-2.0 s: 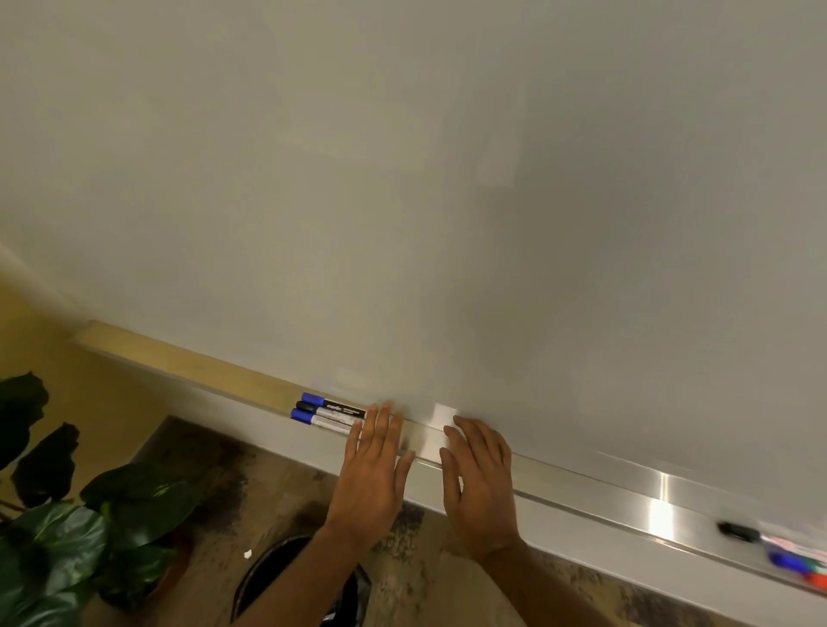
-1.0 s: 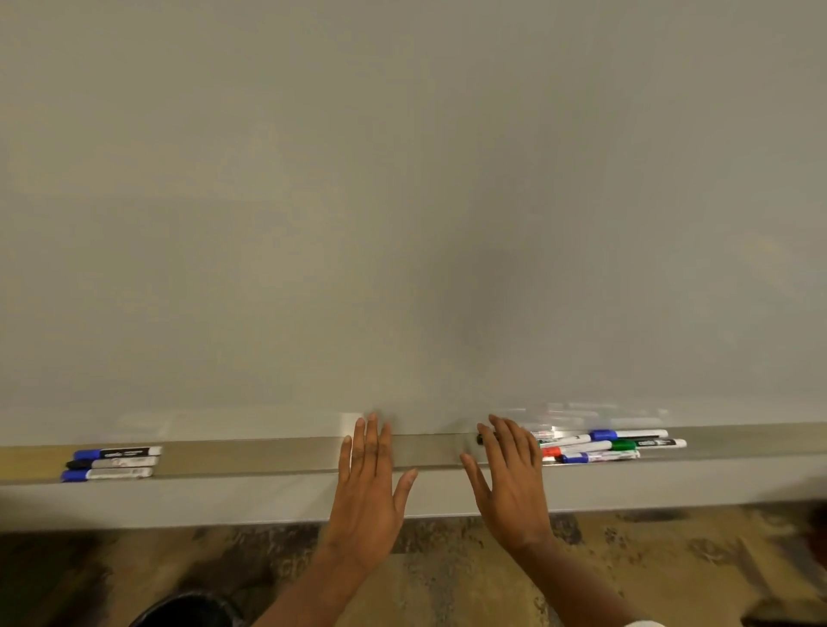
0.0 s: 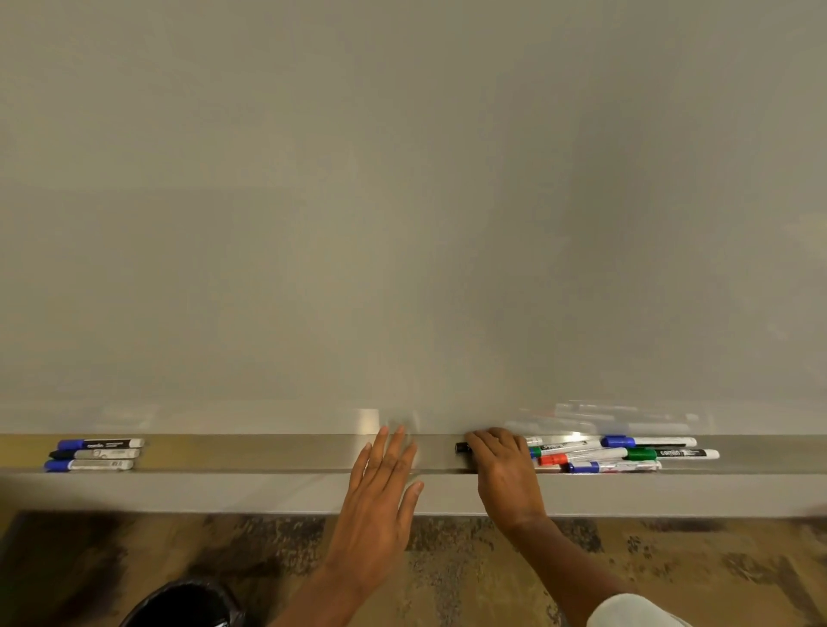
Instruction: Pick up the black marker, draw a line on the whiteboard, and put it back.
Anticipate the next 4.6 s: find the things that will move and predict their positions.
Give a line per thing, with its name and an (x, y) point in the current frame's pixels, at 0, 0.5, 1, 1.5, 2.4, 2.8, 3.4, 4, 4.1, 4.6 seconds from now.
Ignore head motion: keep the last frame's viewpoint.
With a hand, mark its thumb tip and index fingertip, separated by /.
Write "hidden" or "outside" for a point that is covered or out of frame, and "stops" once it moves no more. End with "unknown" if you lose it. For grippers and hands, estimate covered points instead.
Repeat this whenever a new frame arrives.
black marker: (510, 445) (419, 405) (356, 374) (314, 294) outside hidden hidden outside outside outside
black marker cap: (464, 447) (400, 396) (294, 308) (162, 159) hidden hidden hidden outside outside outside
left hand: (418, 483)/(413, 440) (379, 419)/(371, 384) (266, 295)/(322, 292) (57, 90)/(197, 137) unknown
right hand: (476, 474)/(468, 442) (405, 410)/(397, 387) (288, 326)/(274, 314) (87, 124)/(64, 264) unknown

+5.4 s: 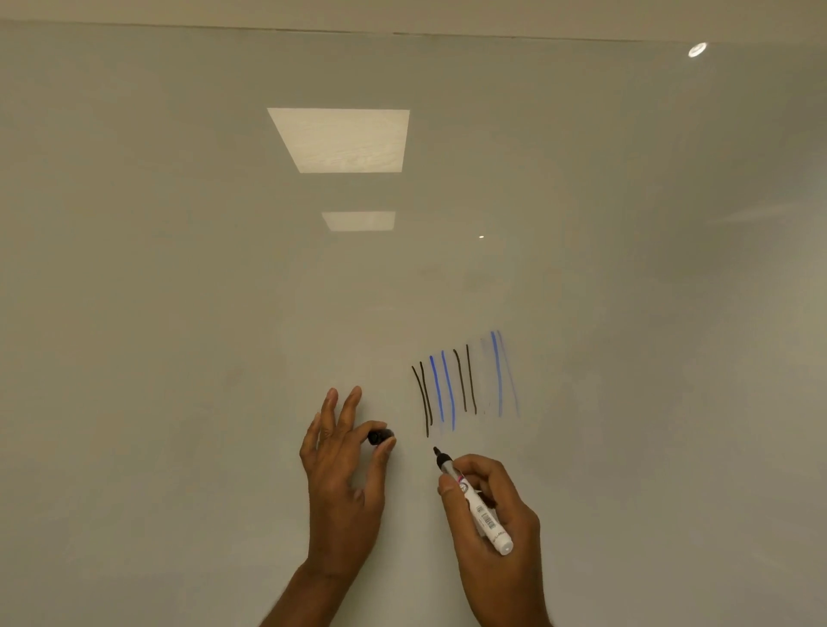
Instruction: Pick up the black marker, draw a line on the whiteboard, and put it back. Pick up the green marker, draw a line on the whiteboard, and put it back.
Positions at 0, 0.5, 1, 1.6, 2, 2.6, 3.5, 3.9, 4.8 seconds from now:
black marker: (473, 502) (449, 544) (437, 568) outside outside outside outside outside outside
black marker cap: (380, 437) (369, 477) (387, 521) outside outside outside outside outside outside
left hand: (390, 441)/(386, 423) (368, 482)/(375, 451) (382, 521)/(397, 495) outside/(334, 619) outside outside outside outside outside
right hand: (445, 492)/(458, 468) (443, 538)/(420, 504) (436, 555)/(411, 535) outside outside outside outside outside outside

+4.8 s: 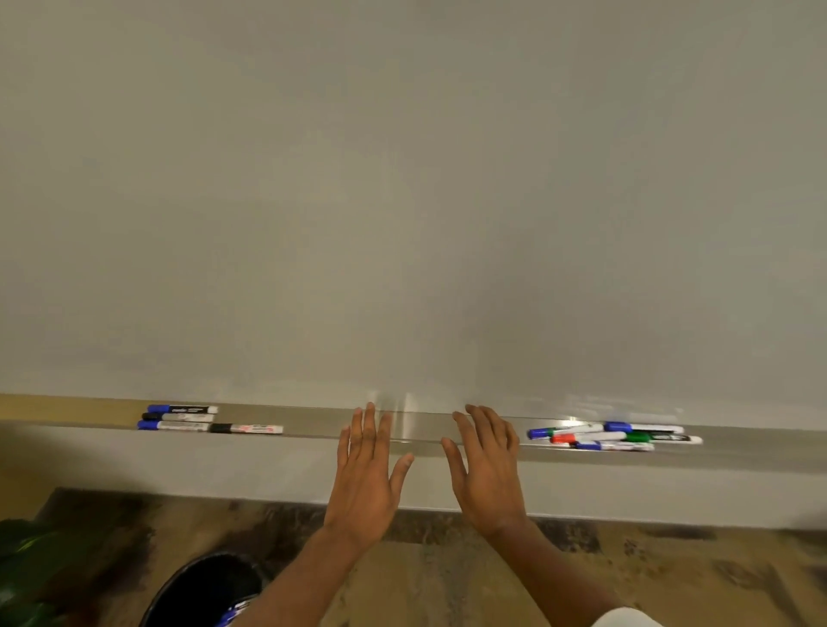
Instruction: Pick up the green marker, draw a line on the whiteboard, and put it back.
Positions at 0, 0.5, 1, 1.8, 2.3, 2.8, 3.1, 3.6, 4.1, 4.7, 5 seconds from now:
green marker with white barrel: (566, 430) (566, 430) (568, 431) (539, 428) (466, 396) (443, 325) (444, 281) (487, 156) outside outside outside
blue marker cap: (539, 433) (539, 433) (534, 434) (506, 424) (462, 356) (435, 245) (431, 177) outside outside outside outside
left hand: (409, 454)/(384, 411) (493, 458)/(462, 411) (501, 452)/(474, 410) (485, 442)/(469, 409) (464, 359)/(470, 344) (436, 232)/(459, 252) (421, 154)/(458, 177) outside outside outside outside
right hand: (450, 439)/(457, 416) (559, 447)/(562, 424) (547, 457)/(543, 429) (515, 446)/(510, 419) (472, 368)/(470, 347) (448, 243)/(415, 279) (449, 161)/(421, 243) outside outside outside outside

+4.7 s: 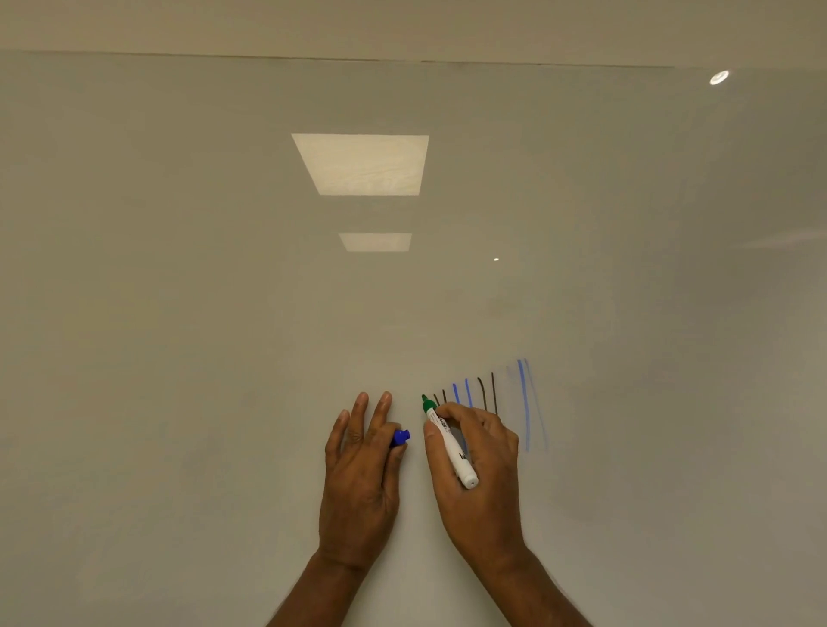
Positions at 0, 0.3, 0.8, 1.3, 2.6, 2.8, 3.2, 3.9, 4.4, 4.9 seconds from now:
green marker with white barrel: (450, 442) (465, 505) (445, 448) (485, 557) outside outside outside outside outside hidden
blue marker cap: (401, 437) (400, 436) (401, 435) (394, 439) (358, 580) (341, 600) outside outside outside hidden
left hand: (400, 439)/(395, 409) (400, 442)/(393, 411) (398, 438)/(392, 405) (387, 445)/(380, 406) (345, 559)/(368, 527) (343, 582)/(356, 540) outside/(340, 591) outside unknown
right hand: (441, 434)/(455, 403) (461, 506)/(471, 456) (431, 445)/(446, 407) (454, 555)/(459, 518) (424, 611)/(393, 582) outside/(378, 605) outside outside outside unknown

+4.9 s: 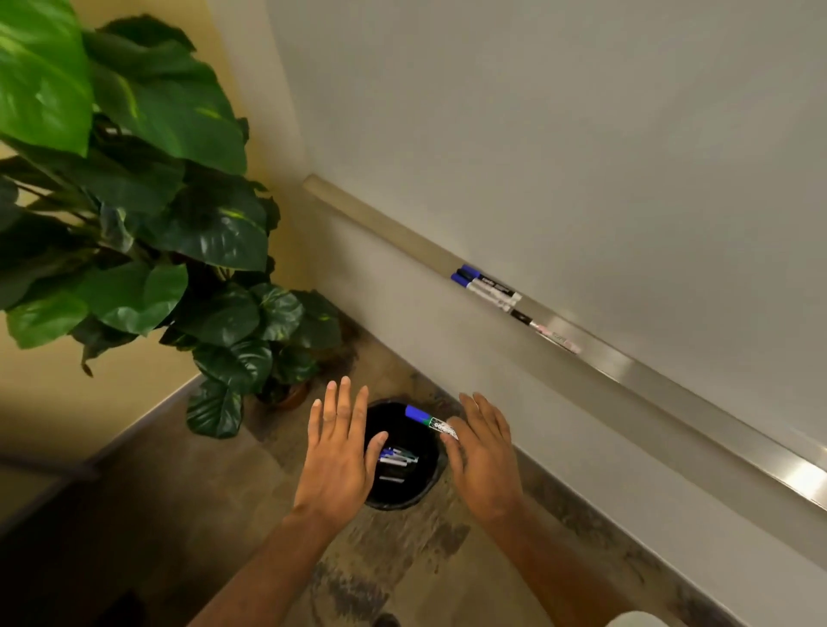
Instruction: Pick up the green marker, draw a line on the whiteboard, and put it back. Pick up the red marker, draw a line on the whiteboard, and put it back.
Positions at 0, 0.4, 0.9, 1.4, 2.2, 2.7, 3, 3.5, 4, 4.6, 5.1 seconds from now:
green marker with white barrel: (438, 425) (394, 428) (368, 435) hidden hidden hidden hidden hidden hidden hidden hidden
blue marker cap: (417, 414) (377, 421) (355, 433) hidden hidden hidden hidden hidden hidden hidden hidden
left hand: (381, 432)/(362, 392) (357, 433)/(343, 402) (343, 437)/(328, 405) (393, 420)/(375, 382) (677, 413)/(648, 334) outside outside outside outside outside outside
right hand: (449, 431)/(449, 427) (404, 431)/(408, 432) (390, 419)/(404, 408) (437, 414)/(453, 388) (744, 425)/(776, 373) outside outside outside outside outside outside

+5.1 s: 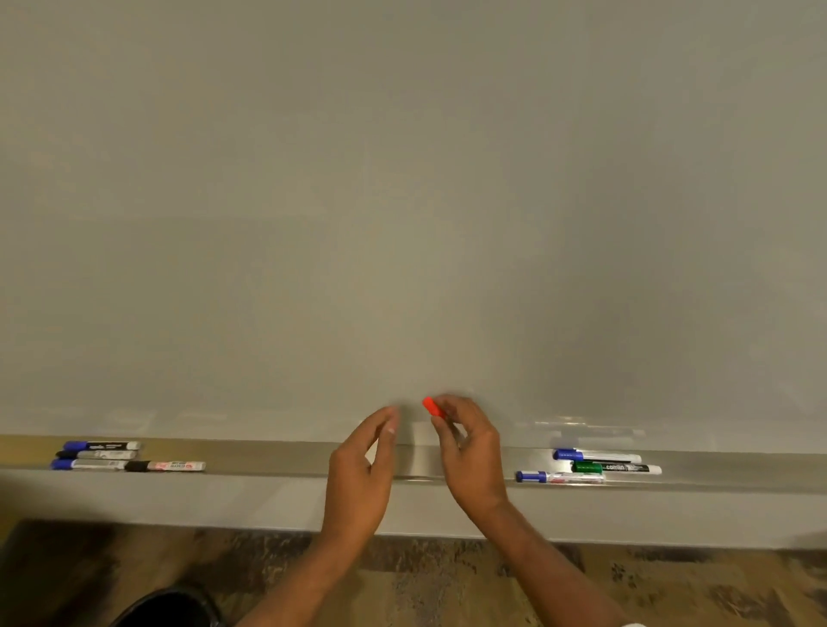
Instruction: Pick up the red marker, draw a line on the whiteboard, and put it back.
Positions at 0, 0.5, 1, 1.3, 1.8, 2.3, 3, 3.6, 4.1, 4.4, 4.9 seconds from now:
red marker: (446, 420) (355, 407) (216, 323) (176, 323) outside outside outside outside outside outside outside
red marker cap: (432, 406) (332, 332) (160, 210) (4, 35) outside outside outside outside outside outside outside
left hand: (393, 425)/(397, 407) (331, 338)/(360, 328) (155, 188)/(234, 210) outside/(41, 13) outside outside outside outside outside outside outside
right hand: (433, 415)/(430, 401) (339, 357)/(330, 331) (146, 190)/(143, 280) (117, 166)/(112, 278) outside unknown

